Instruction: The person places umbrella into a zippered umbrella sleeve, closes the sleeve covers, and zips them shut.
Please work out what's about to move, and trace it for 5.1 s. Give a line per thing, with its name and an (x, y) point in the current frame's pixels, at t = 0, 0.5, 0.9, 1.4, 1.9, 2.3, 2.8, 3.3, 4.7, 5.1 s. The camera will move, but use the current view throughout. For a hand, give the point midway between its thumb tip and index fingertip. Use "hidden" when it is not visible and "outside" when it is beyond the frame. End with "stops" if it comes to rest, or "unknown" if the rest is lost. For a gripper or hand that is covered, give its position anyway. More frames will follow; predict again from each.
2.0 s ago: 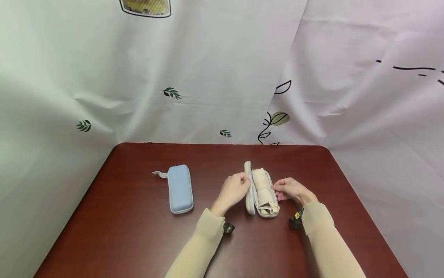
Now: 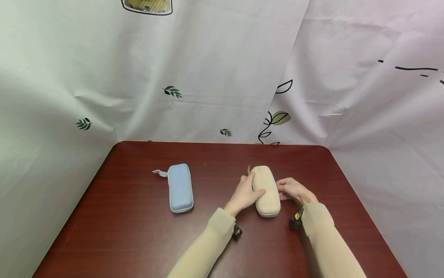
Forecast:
left hand: (257, 181) (259, 181) (259, 181) (260, 181) (260, 182) (259, 182) (260, 182) (251, 196) (243, 214) (246, 220)
right hand: (272, 191) (272, 191) (272, 193) (273, 200) (271, 195) (261, 184) (258, 185) (258, 184) (261, 177) (267, 172)

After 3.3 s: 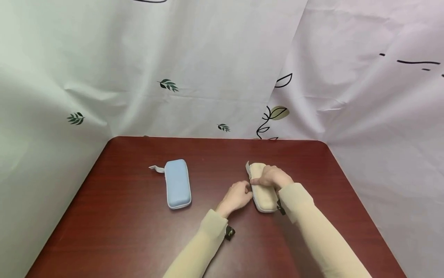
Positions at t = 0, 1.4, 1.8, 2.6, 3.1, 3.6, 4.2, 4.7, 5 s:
beige zippered umbrella case: (262, 188) (260, 185) (259, 184) (257, 184) (254, 182) (251, 190) (251, 191) (249, 188) (249, 187)
left hand: (249, 192) (242, 210) (244, 216) (241, 215) (232, 202) (231, 197) stops
right hand: (257, 180) (260, 173) (265, 168) (254, 182) (258, 186) (245, 188) (242, 182) (245, 177) (246, 177)

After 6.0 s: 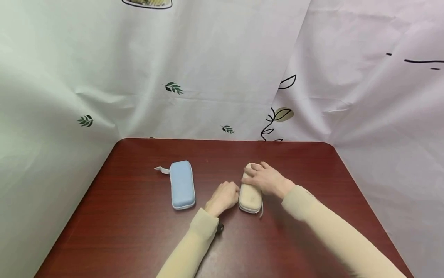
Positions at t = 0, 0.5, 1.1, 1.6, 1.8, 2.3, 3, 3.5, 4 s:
right hand: (248, 185) (251, 185) (252, 185) (258, 187) (260, 189) (260, 189) (260, 190) (259, 188) (258, 191)

